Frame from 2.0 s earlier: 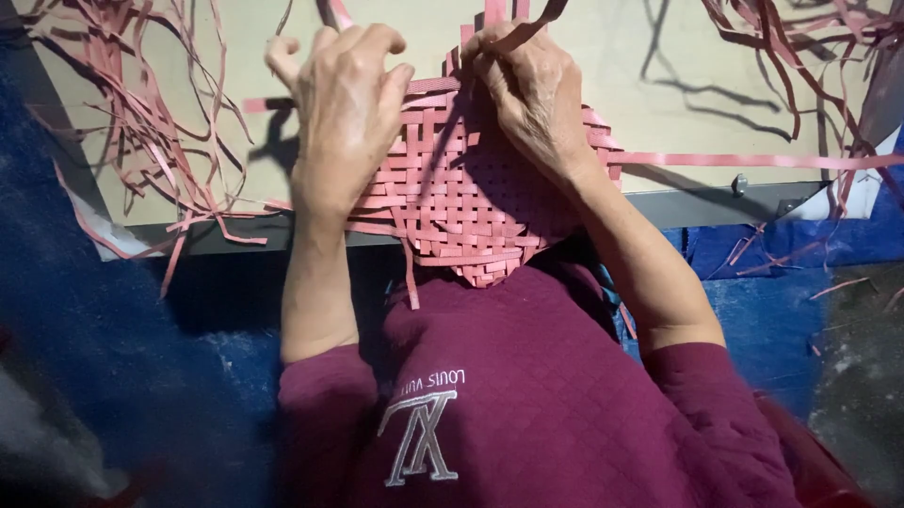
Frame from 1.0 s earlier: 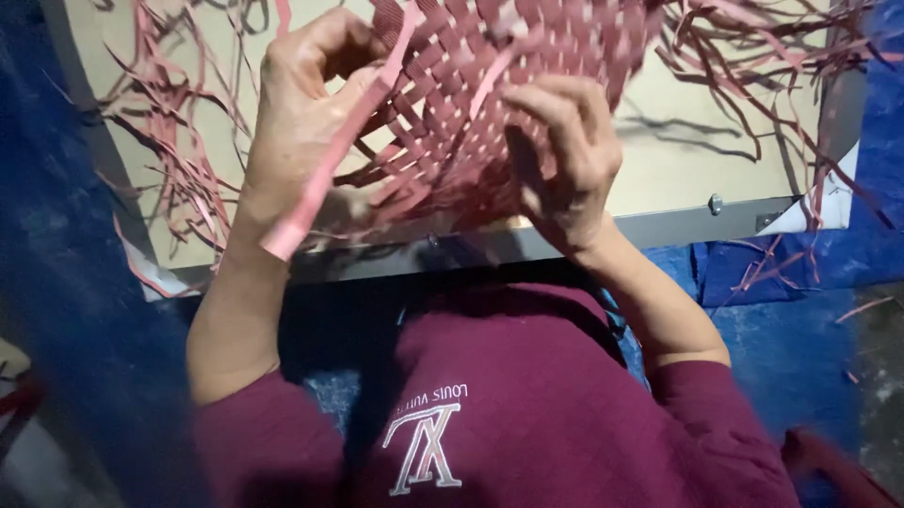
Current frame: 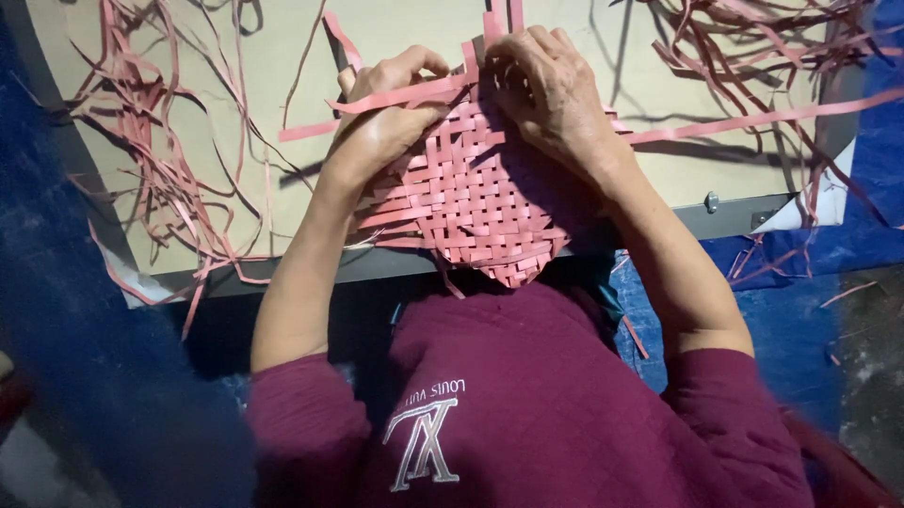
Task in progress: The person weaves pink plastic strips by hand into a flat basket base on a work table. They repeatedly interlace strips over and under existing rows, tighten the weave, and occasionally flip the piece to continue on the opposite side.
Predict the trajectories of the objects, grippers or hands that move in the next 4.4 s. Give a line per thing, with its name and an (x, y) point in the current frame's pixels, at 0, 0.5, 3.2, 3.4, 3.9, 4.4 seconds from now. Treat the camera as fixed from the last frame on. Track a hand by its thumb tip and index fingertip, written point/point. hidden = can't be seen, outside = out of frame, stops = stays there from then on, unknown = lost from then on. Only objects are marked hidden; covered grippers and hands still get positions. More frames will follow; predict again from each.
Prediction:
pink woven basket base: (483, 176) (505, 185) (620, 56) (642, 60) (515, 115) (504, 138)
pile of loose pink strips: (148, 141) (148, 141) (137, 99) (138, 94) (162, 138) (162, 138)
left hand: (460, 89)/(451, 90) (471, 101)/(464, 90) (287, 130)/(226, 9) (229, 114)/(196, 29) (466, 44)/outside (522, 2)/(532, 15)
right hand: (500, 82)/(496, 58) (492, 103)/(494, 84) (768, 42)/(759, 62) (805, 39)/(804, 43) (613, 100)/(606, 94) (649, 122)/(608, 107)

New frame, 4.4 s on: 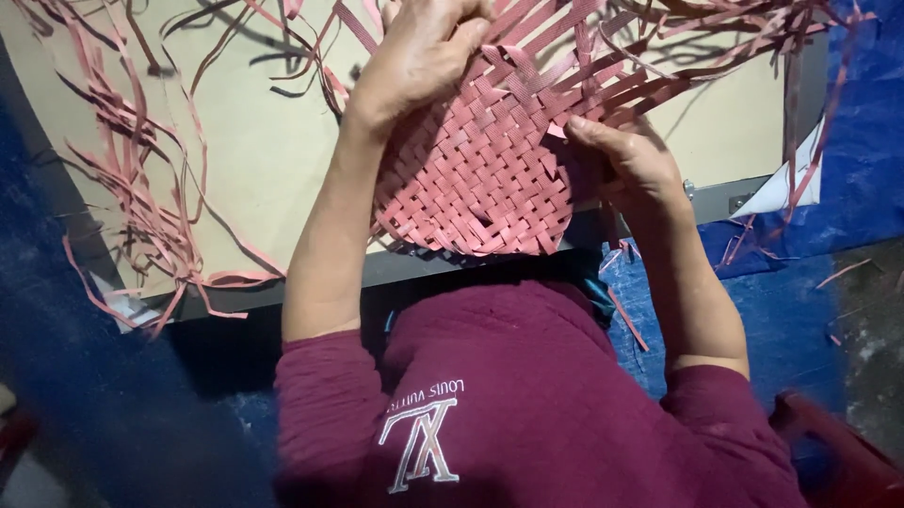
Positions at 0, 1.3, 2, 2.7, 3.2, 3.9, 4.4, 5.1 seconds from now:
pink woven basket base: (480, 152) (493, 185) (489, 187) (490, 190) (488, 194) (487, 191) (486, 187) (491, 193)
left hand: (480, 25)/(492, 37) (489, 93)/(494, 29) (476, 94)/(496, 33) (477, 99)/(482, 107) (489, 106)/(494, 96) (468, 116)/(493, 92) (458, 102)/(491, 72) (467, 122)/(509, 97)
right hand: (623, 126)/(582, 114) (559, 79)/(539, 79) (529, 47)/(529, 60) (517, 122)/(506, 117) (514, 121)/(504, 139) (512, 135)/(506, 146) (546, 128)/(536, 100) (534, 108)/(546, 105)

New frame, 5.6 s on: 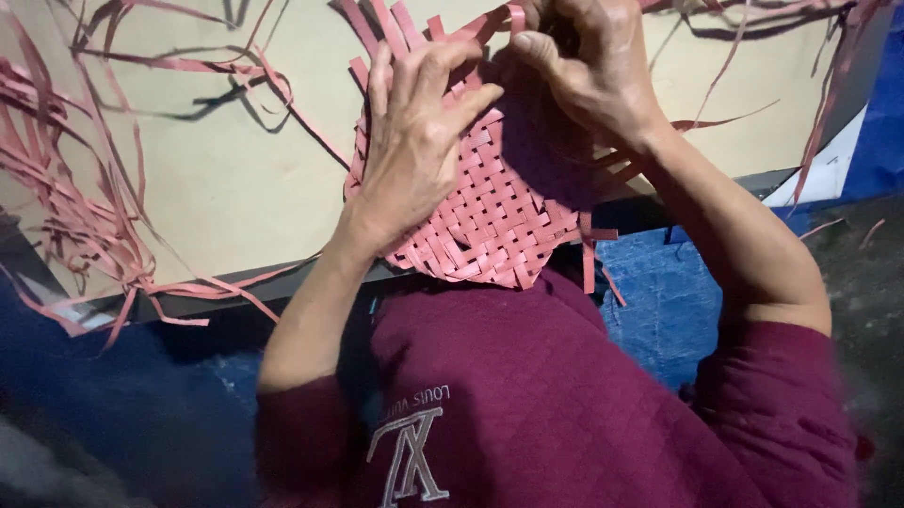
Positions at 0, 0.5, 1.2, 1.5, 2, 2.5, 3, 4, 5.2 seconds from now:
pink woven basket base: (473, 176) (473, 171) (477, 166) (477, 167) (475, 172) (475, 174) (467, 178) (463, 173) (456, 170)
left hand: (455, 114)/(495, 88) (449, 117)/(487, 82) (448, 121)/(489, 85) (456, 129)/(491, 88) (469, 126)/(493, 99) (442, 124)/(456, 42) (442, 125)/(465, 46) (418, 114)/(421, 54) (418, 104)/(435, 77)
right hand: (507, 26)/(532, 40) (499, 9)/(516, 27) (494, 13)/(512, 36) (485, 16)/(506, 38) (480, 32)/(503, 43) (520, 81)/(504, 78) (488, 62)/(497, 50) (484, 77)/(467, 34) (531, 192)/(545, 164)

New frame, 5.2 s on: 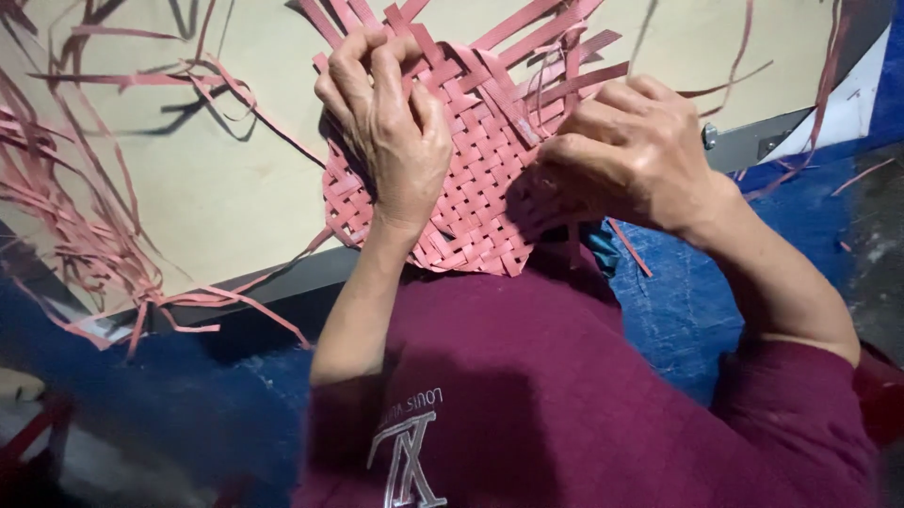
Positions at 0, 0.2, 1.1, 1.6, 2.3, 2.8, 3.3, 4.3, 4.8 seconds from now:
left hand: (404, 90)/(416, 59) (405, 89)/(412, 51) (419, 88)/(457, 18) (432, 83)/(463, 12) (419, 87)/(461, 12) (452, 100)/(431, 21) (457, 145)/(447, 109) (449, 44)/outside (513, 55)/(532, 6)
right hand: (530, 169)/(543, 137) (533, 147)/(544, 133) (531, 123)/(520, 124) (525, 148)/(517, 136) (632, 133)/(607, 97) (615, 44)/(647, 38) (709, 144)/(689, 162) (593, 178)/(605, 153) (536, 205)/(580, 129)

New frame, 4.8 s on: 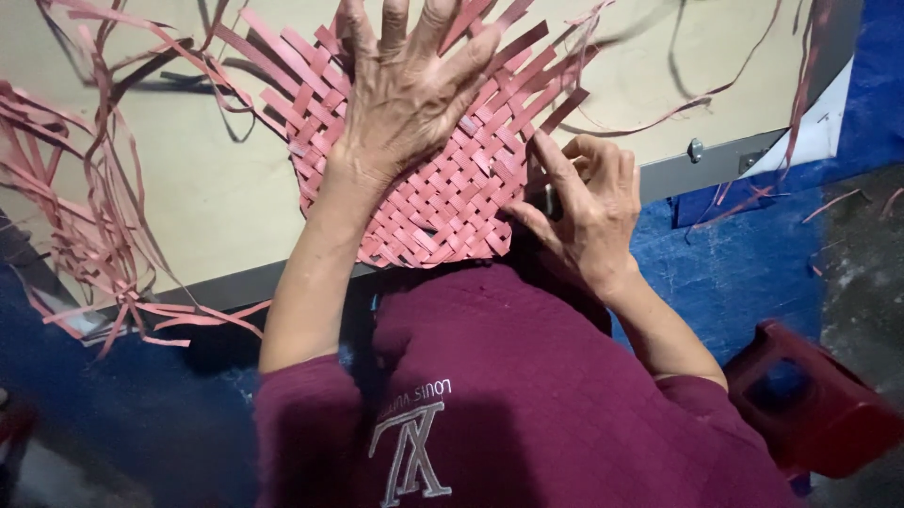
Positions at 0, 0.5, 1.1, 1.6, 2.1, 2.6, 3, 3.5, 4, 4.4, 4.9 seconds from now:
pink woven basket base: (417, 152) (418, 157) (414, 159) (414, 158) (404, 161) (412, 163) (430, 173) (479, 163) (633, 56) (513, 128) (466, 143)
left hand: (484, 65)/(500, 20) (475, 69)/(464, 77) (442, 94)/(491, 50) (428, 149)/(377, 94) (377, 150)/(344, 104) (304, 184)/(283, 146) (314, 188)/(298, 151) (371, 408)/(298, 232) (279, 173)/(188, 13) (309, 164)/(271, 119) (263, 158)/(220, 141)
right hand: (502, 203)/(542, 131) (504, 202)/(538, 131) (503, 202)/(536, 135) (528, 185)/(537, 137) (536, 193)/(550, 140) (546, 177)/(569, 147) (536, 244)/(602, 207) (551, 185)/(535, 198) (645, 164)/(603, 110) (549, 201)/(543, 173) (581, 173)/(575, 164)

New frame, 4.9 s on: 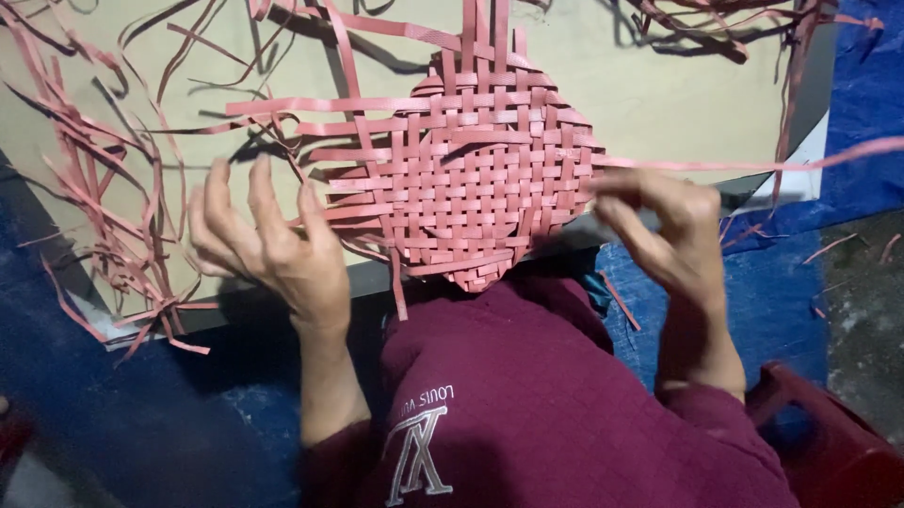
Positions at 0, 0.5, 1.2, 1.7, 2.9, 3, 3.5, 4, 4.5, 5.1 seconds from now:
pink woven basket base: (490, 169) (480, 173) (479, 180) (478, 177) (476, 177) (471, 176) (469, 179) stops
left hand: (310, 175)/(277, 159) (446, 37)/(410, 39) (439, 74)/(435, 83) (440, 60)/(432, 73) (431, 84)/(445, 92) (438, 66)/(442, 84) (362, 97)/(376, 71) (400, 85)/(422, 60) (401, 68)/(407, 69) (393, 121)/(393, 114)
right hand: (594, 199)/(588, 191) (489, 137)/(518, 51) (481, 137)/(515, 68) (583, 50)/(575, 36) (493, 76)/(480, 45) (500, 63)/(473, 41) (460, 57)/(463, 58) (459, 76)/(451, 67) (456, 66)/(446, 64) (462, 60)/(448, 58)

